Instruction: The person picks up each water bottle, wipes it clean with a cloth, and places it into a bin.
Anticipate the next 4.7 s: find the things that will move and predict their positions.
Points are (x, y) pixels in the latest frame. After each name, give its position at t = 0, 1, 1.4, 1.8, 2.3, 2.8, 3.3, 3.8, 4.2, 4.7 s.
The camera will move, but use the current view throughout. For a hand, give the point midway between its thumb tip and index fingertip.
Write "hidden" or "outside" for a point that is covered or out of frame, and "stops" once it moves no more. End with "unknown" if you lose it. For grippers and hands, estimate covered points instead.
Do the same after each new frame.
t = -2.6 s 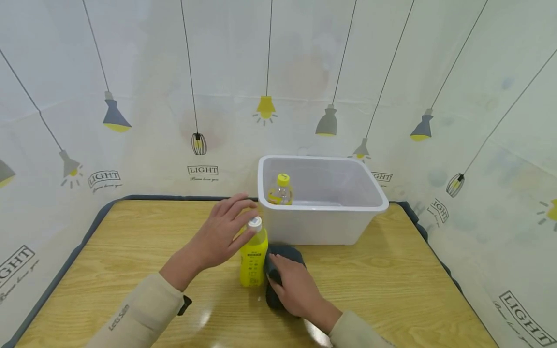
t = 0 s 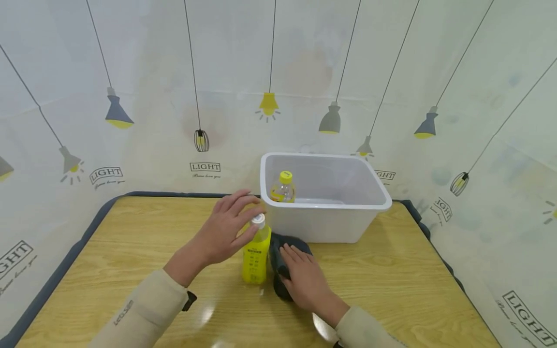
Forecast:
dark folded pouch-like cloth: (286, 264) (284, 256) (284, 250) (280, 251) (277, 249) (280, 268) (293, 270) (280, 261) (275, 246) (280, 267)
right hand: (281, 259) (287, 236) (288, 229) (277, 231) (274, 235) (274, 254) (275, 269) (277, 238) (272, 232) (274, 256)

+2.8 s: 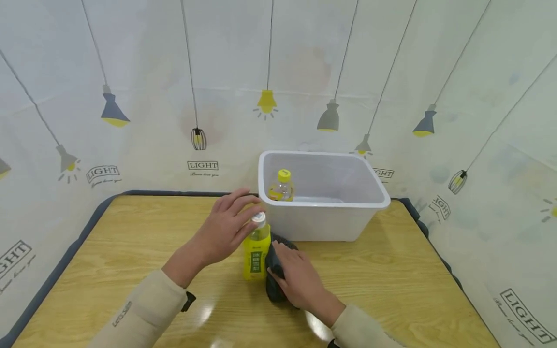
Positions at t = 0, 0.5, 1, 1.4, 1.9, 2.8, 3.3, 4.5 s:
dark folded pouch-like cloth: (278, 267) (292, 268) (278, 260) (273, 245) (278, 266) (294, 265) (292, 265) (358, 276)
right hand: (272, 253) (273, 268) (275, 237) (270, 231) (272, 255) (276, 273) (289, 259) (346, 262)

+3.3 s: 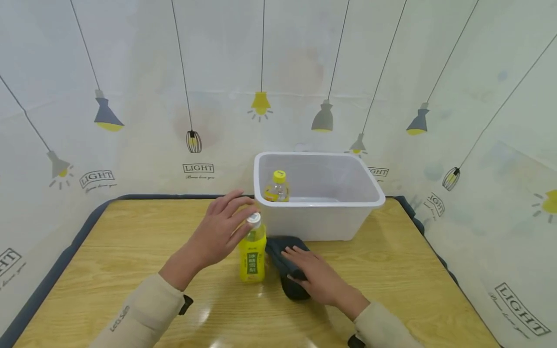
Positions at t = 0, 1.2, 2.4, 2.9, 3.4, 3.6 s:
yellow drink bottle with white cap: (252, 249) (253, 250) (255, 251) (268, 223) (305, 175) (311, 157)
dark folded pouch-like cloth: (289, 265) (355, 275) (346, 284) stops
left hand: (256, 216) (258, 214) (259, 212) (273, 185) (304, 129) (308, 111)
right hand: (286, 260) (342, 261) (349, 241) (370, 202) (363, 184) (363, 181)

